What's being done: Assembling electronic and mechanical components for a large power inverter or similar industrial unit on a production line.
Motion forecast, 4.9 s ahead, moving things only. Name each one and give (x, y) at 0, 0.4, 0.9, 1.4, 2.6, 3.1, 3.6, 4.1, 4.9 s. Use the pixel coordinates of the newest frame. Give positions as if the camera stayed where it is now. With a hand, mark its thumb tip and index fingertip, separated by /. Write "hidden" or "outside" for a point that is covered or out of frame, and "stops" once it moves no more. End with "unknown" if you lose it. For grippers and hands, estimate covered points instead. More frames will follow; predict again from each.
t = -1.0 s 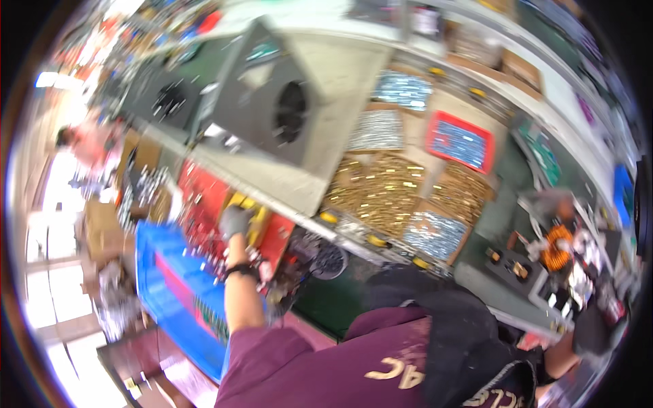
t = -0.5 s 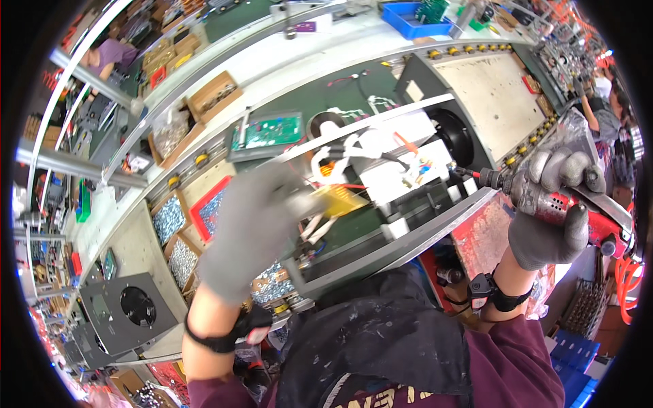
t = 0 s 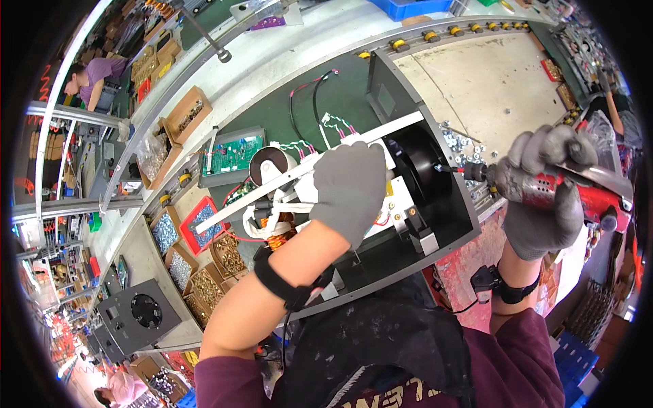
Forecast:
red pneumatic screwdriver: (551, 191) (481, 108) (447, 97) (433, 102) (493, 202) (462, 174) (450, 179) (438, 179) (471, 240)
small yellow plate: (389, 184) (390, 173) (390, 171) (392, 170) (375, 173) stops
left hand: (385, 178)/(367, 162) (384, 195)/(365, 164) (386, 190)/(367, 162) (387, 189)/(369, 166) (374, 154)/(388, 169) (323, 158)/(347, 183) (339, 182)/(350, 179) (343, 180)/(354, 185) (349, 173)/(366, 201)
right hand: (572, 202)/(574, 136) (458, 112)/(448, 64) (395, 116)/(394, 78) (382, 124)/(378, 85) (493, 214)/(494, 126) (420, 179)/(425, 137) (399, 179)/(401, 160) (379, 185)/(383, 170) (472, 248)/(485, 162)

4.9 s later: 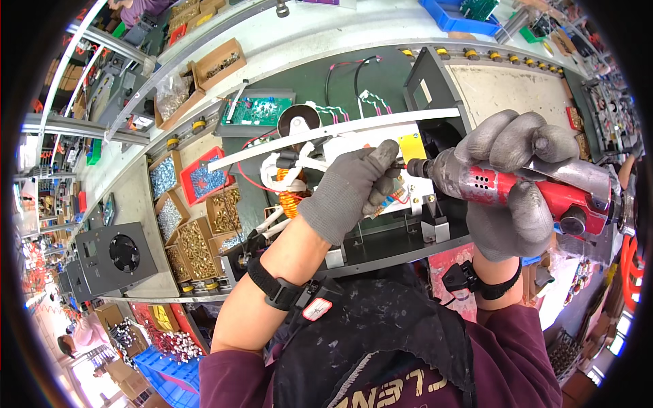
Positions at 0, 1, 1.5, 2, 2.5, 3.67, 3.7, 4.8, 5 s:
red pneumatic screwdriver: (520, 190) (499, 149) (528, 196) (510, 148) (465, 95) (475, 96) (476, 94) (473, 275) (462, 276)
open inverter chassis: (352, 182) (352, 182) (352, 182) (352, 182) (352, 182) (352, 182) (352, 182) (401, 167) (445, 159)
dark green work pallet: (329, 138) (329, 138) (329, 138) (329, 138) (329, 138) (329, 138) (329, 138) (362, 138) (400, 129)
green circuit board in gray tray: (255, 112) (255, 112) (255, 112) (255, 112) (255, 112) (255, 112) (255, 112) (294, 98) (329, 86)
left hand: (388, 141)/(394, 175) (387, 151)/(391, 160) (383, 140)/(396, 170) (371, 134)/(396, 183) (366, 147)/(382, 162) (346, 160)/(361, 161) (341, 164)/(356, 164) (345, 272)/(329, 262) (415, 254)/(401, 241)
right hand: (520, 198)/(536, 127) (458, 136)/(466, 115) (545, 204)/(549, 127) (509, 139)/(510, 83) (425, 89)/(431, 65) (443, 89)/(450, 70) (440, 87)/(448, 69) (460, 276)/(477, 272) (447, 275)/(465, 265)

